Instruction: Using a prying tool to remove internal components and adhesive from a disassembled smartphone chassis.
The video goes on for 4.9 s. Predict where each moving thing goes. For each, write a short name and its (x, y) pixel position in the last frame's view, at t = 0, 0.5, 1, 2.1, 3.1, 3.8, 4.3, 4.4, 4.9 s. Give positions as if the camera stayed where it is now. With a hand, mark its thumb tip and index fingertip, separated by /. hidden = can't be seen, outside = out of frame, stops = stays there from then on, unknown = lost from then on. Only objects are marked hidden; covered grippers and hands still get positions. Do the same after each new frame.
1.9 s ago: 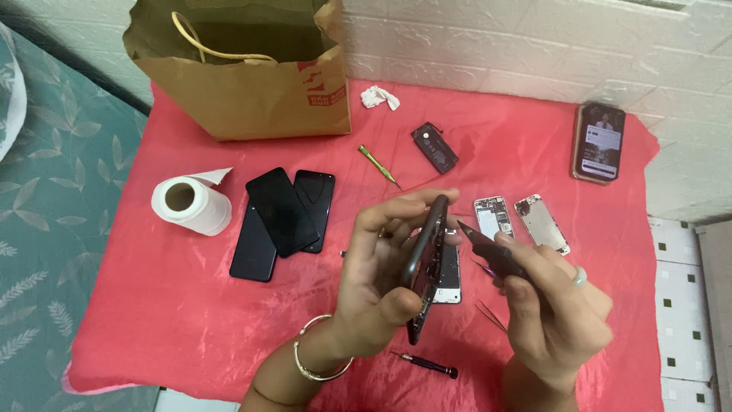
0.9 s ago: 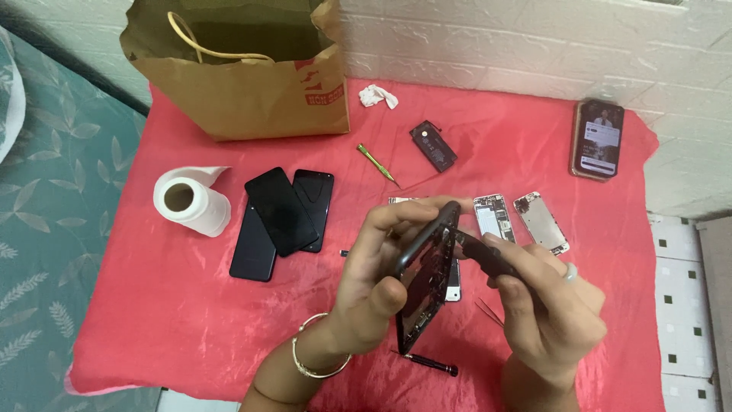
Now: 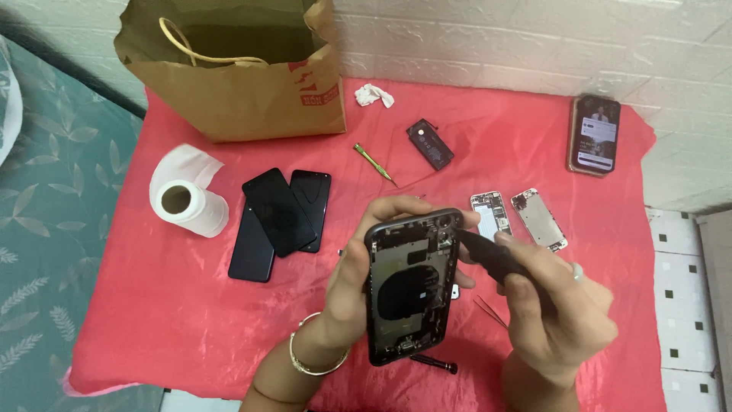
black smartphone chassis: (413, 286) (412, 293) (416, 296) (421, 292) (422, 292) (419, 293) (423, 283) (422, 277) (426, 259)
left hand: (356, 244)/(424, 217) (355, 242)/(434, 225) (366, 243)/(441, 229) (378, 264)/(446, 233) (379, 262)/(445, 232) (376, 263)/(444, 232) (382, 268)/(432, 212) (387, 276)/(429, 214) (400, 290)/(430, 219)
right hand: (516, 272)/(513, 240) (521, 273)/(515, 243) (518, 273)/(514, 247) (519, 272)/(520, 248) (517, 273)/(515, 249) (512, 270)/(512, 250) (519, 268)/(512, 246) (518, 260)/(510, 243) (514, 258)/(505, 238)

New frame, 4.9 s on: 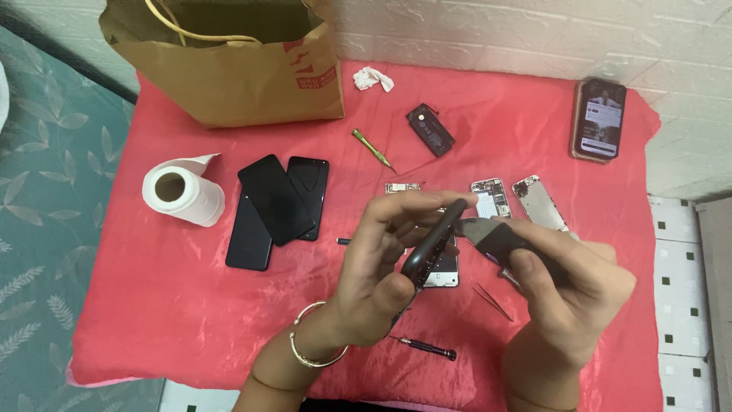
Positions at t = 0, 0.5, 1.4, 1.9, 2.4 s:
black smartphone chassis: (430, 250) (433, 250) (437, 244) (395, 232) (391, 235)
black-handled prying blade: (506, 246) (507, 247) (505, 245) (500, 227) (497, 228)
left hand: (403, 282)/(434, 207) (406, 283)/(439, 209) (418, 289)/(444, 214) (350, 198)/(405, 163) (337, 176)/(403, 158)
right hand: (519, 247)/(510, 226) (518, 246)/(509, 229) (513, 244)/(509, 225) (510, 232)/(503, 211) (509, 231)/(501, 211)

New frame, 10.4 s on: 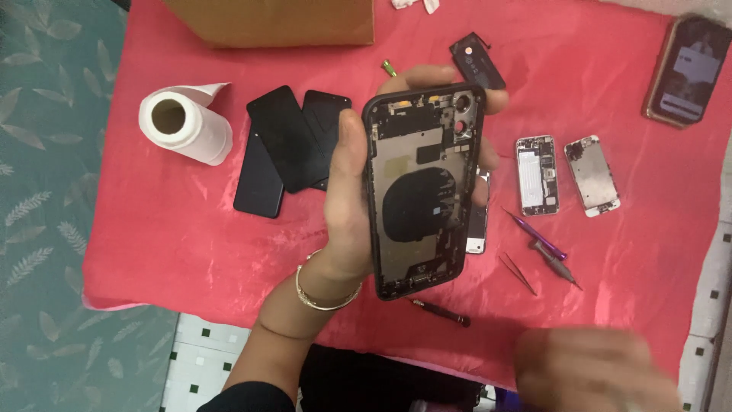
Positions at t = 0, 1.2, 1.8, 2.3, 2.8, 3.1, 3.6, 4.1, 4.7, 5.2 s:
black smartphone chassis: (421, 192) (387, 183) (367, 179) (373, 179) (374, 177) (383, 179) (382, 179) (400, 178) (390, 181) (383, 181)
black-handled prying blade: hidden (493, 244) (469, 260) (456, 267) (452, 265) (451, 263) (470, 270) (588, 255) (507, 251) (497, 245)
left hand: (346, 112)/(453, 89) (302, 111)/(399, 53) (280, 162)/(384, 66) (293, 180)/(394, 81) (303, 186)/(394, 87) (313, 187)/(405, 95) (295, 153)/(408, 75) (311, 100)/(425, 52) (290, 109)/(410, 57) (283, 112)/(403, 54)
right hand: (603, 407)/(613, 374) (505, 242)/(496, 226) (422, 257)/(430, 254) (404, 267)/(416, 264) (403, 263)/(414, 262) (407, 263)/(414, 261) (434, 264)/(428, 257) (525, 242)/(523, 243) (461, 269)/(466, 249) (452, 259)/(461, 247)

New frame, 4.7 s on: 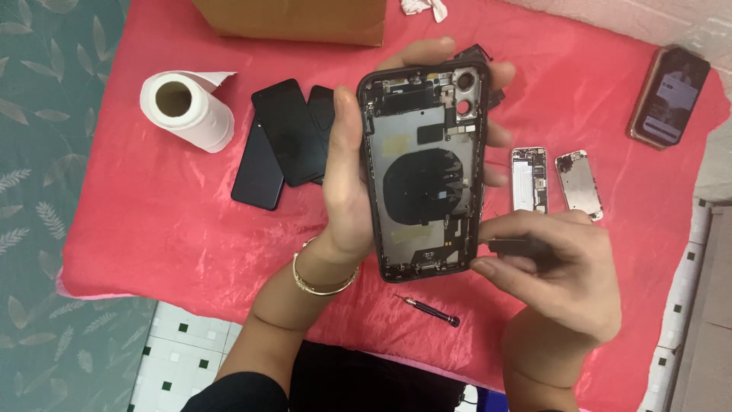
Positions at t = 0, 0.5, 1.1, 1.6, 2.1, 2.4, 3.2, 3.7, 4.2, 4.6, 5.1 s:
black smartphone chassis: (424, 172) (419, 171) (423, 173) (476, 166) (526, 160) (505, 156) (531, 171) (552, 167) (581, 170) (579, 170) (569, 174)
black-handled prying blade: (518, 247) (509, 241) (501, 244) (546, 202) (554, 165) (573, 211) (606, 242) (650, 233) (676, 248) (643, 266) (592, 286)
left hand: (339, 95)/(452, 56) (333, 96)/(446, 52) (340, 95)/(458, 59) (406, 103)/(515, 112) (512, 180)/(543, 57) (445, 133)/(518, 96) (459, 134)/(529, 133) (482, 151)/(537, 120) (514, 228)/(535, 126) (484, 218)/(521, 117) (479, 190)/(487, 179)
right hand: (473, 263)/(478, 244) (464, 254)/(474, 242) (461, 259)/(473, 251) (505, 217)/(503, 214) (523, 195)/(513, 214) (510, 233)/(521, 232) (555, 238)/(563, 267) (591, 226)/(582, 245) (611, 231)/(588, 250) (590, 233)/(588, 267) (562, 243)/(564, 259)

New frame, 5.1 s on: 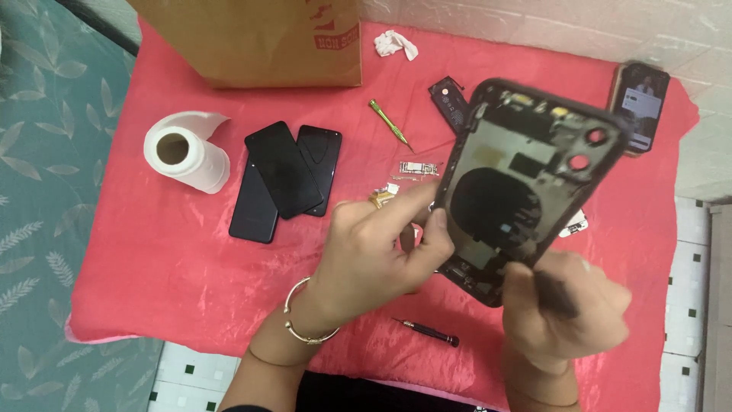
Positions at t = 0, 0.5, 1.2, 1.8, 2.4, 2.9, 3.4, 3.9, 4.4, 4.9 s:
black smartphone chassis: (515, 192) (502, 190) (502, 182) (495, 186) (452, 195) (448, 196) (438, 188) (443, 191) (490, 174) (519, 168)
black-handled prying blade: (554, 293) (550, 277) (568, 247) (580, 228) (547, 240) (542, 238) (517, 246) (540, 228) (596, 206) (623, 204)
left hand: (435, 213)/(441, 203) (439, 196)/(429, 205) (439, 211)/(421, 217) (460, 228)/(427, 240) (466, 213)/(428, 242) (462, 220)/(439, 238) (473, 207)/(471, 189) (428, 178)/(462, 168) (385, 211)/(394, 157) (339, 213)/(398, 238)
right hand: (523, 254)/(528, 269) (521, 248)/(527, 254) (536, 228)/(559, 277) (537, 227)/(530, 246) (508, 232)/(521, 269) (501, 232)/(522, 270) (487, 229)/(486, 236) (506, 221)/(497, 240) (554, 211)/(540, 207) (578, 211)/(551, 215)

